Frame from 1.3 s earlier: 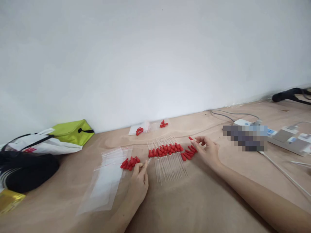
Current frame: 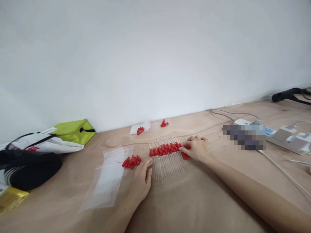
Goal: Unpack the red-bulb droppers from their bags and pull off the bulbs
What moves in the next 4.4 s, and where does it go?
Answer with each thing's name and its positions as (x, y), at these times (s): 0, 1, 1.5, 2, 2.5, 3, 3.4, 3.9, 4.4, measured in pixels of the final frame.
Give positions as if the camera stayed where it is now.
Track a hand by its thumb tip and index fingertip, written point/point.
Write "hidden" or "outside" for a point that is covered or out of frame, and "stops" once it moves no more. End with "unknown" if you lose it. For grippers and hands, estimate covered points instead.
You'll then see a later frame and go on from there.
red rubber bulb: (185, 146) (171, 172) (171, 176) (171, 179) (185, 148) (190, 146) hidden hidden hidden
clear glass dropper tube: hidden (161, 174) (162, 177) (163, 180) (146, 160) (150, 172) hidden hidden hidden
left hand: (149, 169)/(152, 161) (160, 174)/(163, 175) (163, 176)/(165, 177) (162, 178)/(164, 181) (145, 169)/(149, 159) (153, 171)/(153, 164) (151, 170)/(151, 170) (153, 171)/(152, 172) (150, 181)/(149, 178)
right hand: (181, 146)/(184, 148) (175, 173)/(173, 171) (171, 176)/(171, 176) (174, 180)/(173, 182) (187, 152)/(182, 147) (190, 148)/(191, 149) (189, 149)/(191, 152) (182, 142)/(185, 144) (179, 134)/(185, 139)

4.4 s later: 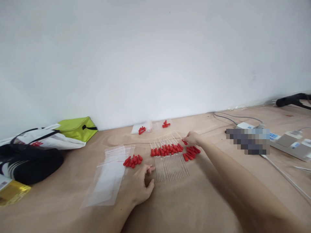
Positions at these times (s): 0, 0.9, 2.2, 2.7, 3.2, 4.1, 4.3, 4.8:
red rubber bulb: (185, 142) (176, 178) (196, 142) (198, 145) hidden hidden hidden hidden
clear glass dropper tube: (179, 136) (167, 180) (150, 163) (151, 169) hidden hidden hidden hidden
red rubber bulb: hidden hidden hidden (180, 146) (181, 146) (180, 170) (176, 175) (173, 180)
clear glass dropper tube: hidden hidden hidden (175, 139) (175, 140) (168, 170) (164, 177) (164, 181)
left hand: (151, 181)/(150, 178) (166, 180)/(170, 179) (149, 167)/(150, 161) (149, 166)/(151, 164) (149, 166)/(150, 161) (148, 166)/(151, 161) (153, 170)/(156, 165) (164, 180)/(167, 181)
right hand: (181, 135)/(187, 140) (174, 180)/(173, 176) (196, 143)/(198, 145) (197, 143)/(197, 148) (181, 143)/(184, 144) (180, 173)/(177, 168) (174, 177)/(172, 172) (172, 181)/(171, 179)

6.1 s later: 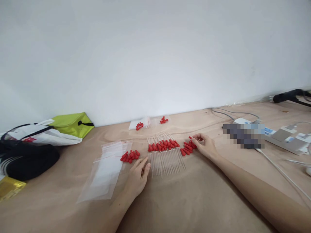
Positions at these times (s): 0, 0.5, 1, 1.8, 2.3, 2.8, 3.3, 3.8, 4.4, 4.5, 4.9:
red rubber bulb: hidden hidden hidden (177, 144) (177, 152) (169, 169) (167, 172) (175, 166) (190, 132) (191, 130) (190, 136)
clear glass dropper tube: hidden hidden hidden hidden (165, 149) (160, 170) (160, 173) (146, 162) (140, 169) (141, 169) (148, 167)
left hand: (148, 164)/(149, 158) (148, 163)/(149, 159) (147, 163)/(149, 160) (146, 163)/(149, 160) (147, 164)/(148, 158) (159, 170)/(161, 170) (157, 171)/(160, 175) (146, 166)/(149, 168) (134, 167)/(138, 165) (136, 166)/(139, 165) (146, 162)/(146, 160)
right hand: (193, 140)/(193, 139) (193, 138)/(194, 139) (186, 135)/(186, 137) (177, 141)/(180, 144) (178, 151)/(176, 147) (170, 169)/(166, 167) (171, 172)/(169, 172) (177, 168)/(177, 170) (190, 134)/(190, 136) (192, 132)/(192, 135) (189, 139)/(192, 141)

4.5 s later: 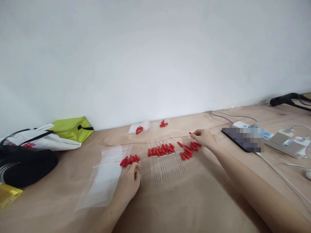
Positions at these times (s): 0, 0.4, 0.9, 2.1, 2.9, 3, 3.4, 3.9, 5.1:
clear glass dropper tube: (141, 174) (148, 172) hidden hidden hidden hidden hidden hidden hidden
red rubber bulb: hidden hidden hidden (176, 169) (169, 178) (172, 176) (190, 141) (195, 141) hidden
clear glass dropper tube: hidden hidden hidden (163, 170) (160, 179) (158, 178) (139, 161) (145, 170) hidden
red rubber bulb: (180, 144) (180, 144) (181, 144) (181, 125) (181, 125) (181, 125) (181, 125) (181, 125) (185, 126)
clear glass dropper tube: (174, 138) (174, 138) (175, 139) (175, 126) (175, 126) (175, 126) (175, 126) (175, 126) (177, 122)
left hand: (136, 171)/(139, 170) (146, 167)/(146, 165) (145, 167)/(147, 163) (150, 170)/(153, 166) (157, 179)/(160, 182) (152, 176)/(155, 178) (137, 167)/(140, 157) (143, 167)/(142, 162) (143, 169)/(144, 161)
right hand: (192, 136)/(192, 138) (189, 143)/(193, 145) (181, 142)/(185, 143) (175, 171)/(176, 171) (171, 179)/(170, 180) (175, 176)/(173, 176) (191, 144)/(189, 140) (194, 141)/(198, 144) (185, 127)/(183, 127)

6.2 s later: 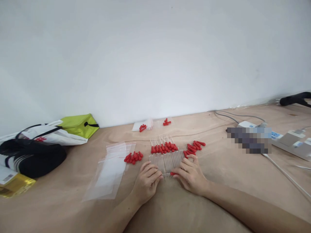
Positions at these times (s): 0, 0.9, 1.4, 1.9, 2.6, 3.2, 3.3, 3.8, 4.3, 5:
red rubber bulb: (174, 174) (200, 140) (198, 143) hidden hidden hidden hidden hidden hidden hidden
clear glass dropper tube: (165, 174) (144, 159) (148, 167) hidden hidden hidden hidden hidden hidden hidden
red rubber bulb: hidden hidden hidden (176, 147) (175, 141) (180, 154) (179, 155) (170, 167) (168, 174) (172, 173)
clear glass dropper tube: hidden hidden hidden (171, 139) (168, 138) (173, 148) (171, 148) (158, 167) (160, 175) (152, 173)
left hand: (161, 175)/(164, 177) (142, 166)/(147, 159) (147, 167)/(150, 162) (147, 167)/(149, 160) (147, 167)/(148, 159) (147, 165)/(148, 156) (146, 165)/(147, 156) (149, 168)/(152, 161) (155, 176)/(157, 178) (148, 173)/(151, 174)
right hand: (174, 173)/(171, 172) (200, 143)/(202, 143) (194, 143)/(195, 144) (189, 142)/(190, 145) (177, 144)/(175, 142) (181, 157)/(184, 159) (181, 158)/(183, 160) (172, 168)/(167, 167) (170, 175)/(169, 174) (175, 173)/(172, 175)

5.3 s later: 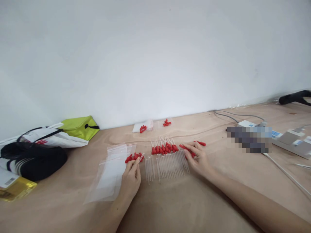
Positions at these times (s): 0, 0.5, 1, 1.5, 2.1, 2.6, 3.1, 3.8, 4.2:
red rubber bulb: (183, 147) (193, 140) hidden hidden hidden hidden hidden hidden hidden
clear glass dropper tube: (142, 157) (146, 167) hidden hidden hidden hidden hidden hidden hidden
red rubber bulb: hidden (176, 148) (176, 148) (176, 147) (171, 144) (172, 170) (170, 176) (183, 156) (197, 136)
clear glass dropper tube: hidden (172, 141) (172, 141) (172, 141) (165, 139) (161, 172) (162, 177) (149, 162) (144, 161)
left hand: (139, 165)/(142, 158) (145, 166)/(146, 163) (143, 166)/(146, 161) (143, 166)/(146, 158) (143, 166)/(145, 158) (156, 173)/(158, 168) (158, 175)/(159, 179) (143, 168)/(147, 163) (142, 165)/(144, 159)
right hand: (186, 151)/(182, 145) (193, 142)/(196, 142) (187, 152)/(191, 152) (176, 146)/(178, 147) (172, 145)/(174, 147) (176, 171)/(174, 171) (170, 177)/(171, 176) (185, 160)/(181, 157) (197, 138)/(199, 137)

